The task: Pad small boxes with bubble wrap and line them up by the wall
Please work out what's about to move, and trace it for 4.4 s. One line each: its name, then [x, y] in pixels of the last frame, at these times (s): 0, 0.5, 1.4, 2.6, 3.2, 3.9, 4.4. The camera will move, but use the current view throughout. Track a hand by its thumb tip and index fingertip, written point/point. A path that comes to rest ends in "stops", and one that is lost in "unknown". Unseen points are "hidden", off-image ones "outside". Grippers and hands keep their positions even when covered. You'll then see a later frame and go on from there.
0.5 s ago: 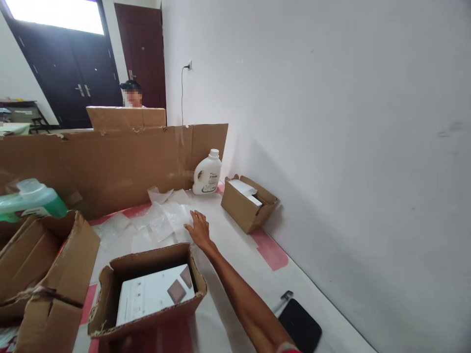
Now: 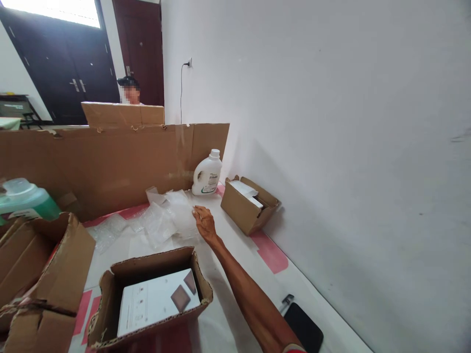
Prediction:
bubble wrap sheet: [184, 216] [252, 214] outside outside outside outside outside
right hand: [193, 211]/[188, 211] [252, 211]/[239, 212] outside outside outside outside outside

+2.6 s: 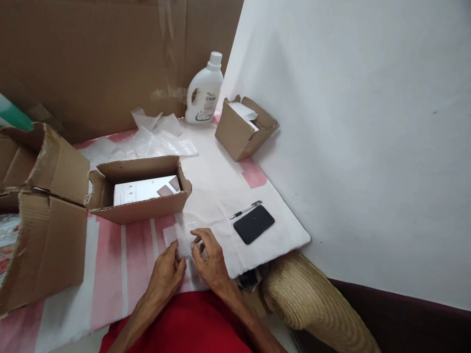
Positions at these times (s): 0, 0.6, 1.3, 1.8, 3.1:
bubble wrap sheet: [183, 238] [176, 239] [171, 255] [179, 245] [131, 191]
left hand: [185, 257]/[183, 244] [158, 246]/[153, 234] [157, 280]/[148, 262] [168, 241]/[166, 242] [123, 192]/[130, 185]
right hand: [195, 245]/[189, 234] [172, 260]/[175, 245] [178, 273]/[174, 270] [188, 235]/[185, 228] [136, 195]/[134, 181]

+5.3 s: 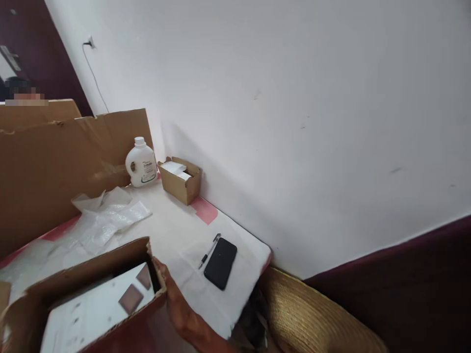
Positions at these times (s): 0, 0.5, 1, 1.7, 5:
cardboard box with white carton printed with brown squares: [85, 304] [213, 205] stops

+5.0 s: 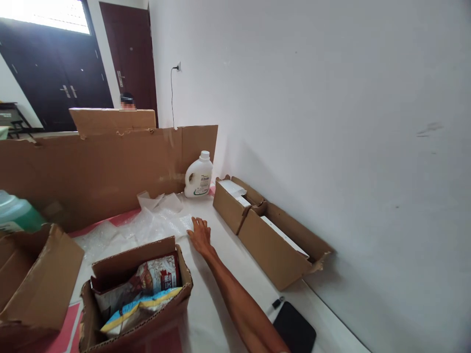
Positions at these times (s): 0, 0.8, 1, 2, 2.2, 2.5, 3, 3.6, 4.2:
bubble wrap sheet: [177, 226] [215, 245] [239, 293] outside outside outside outside outside outside
right hand: [190, 232]/[189, 223] [227, 227]/[228, 238] [240, 290]/[231, 305] outside outside outside outside outside outside

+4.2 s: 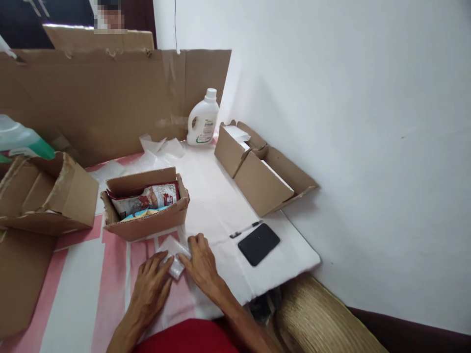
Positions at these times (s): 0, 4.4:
cardboard box with brown and blue snack bags: [146, 205] [227, 161]
bubble wrap sheet: [175, 257] [230, 161]
left hand: [166, 274]/[174, 258] [201, 135]/[206, 139]

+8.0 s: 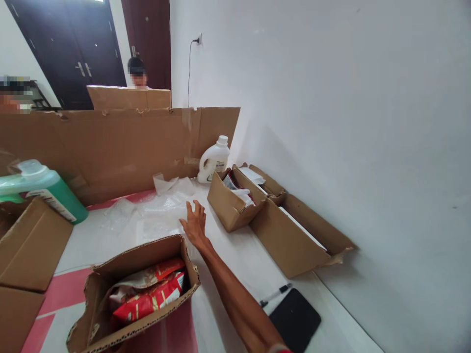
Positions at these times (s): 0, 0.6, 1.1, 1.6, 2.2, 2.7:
bubble wrap sheet: [168, 211] [181, 200] outside outside outside outside
right hand: [182, 220]/[182, 212] [204, 192]/[205, 201] outside outside/[221, 326] outside outside

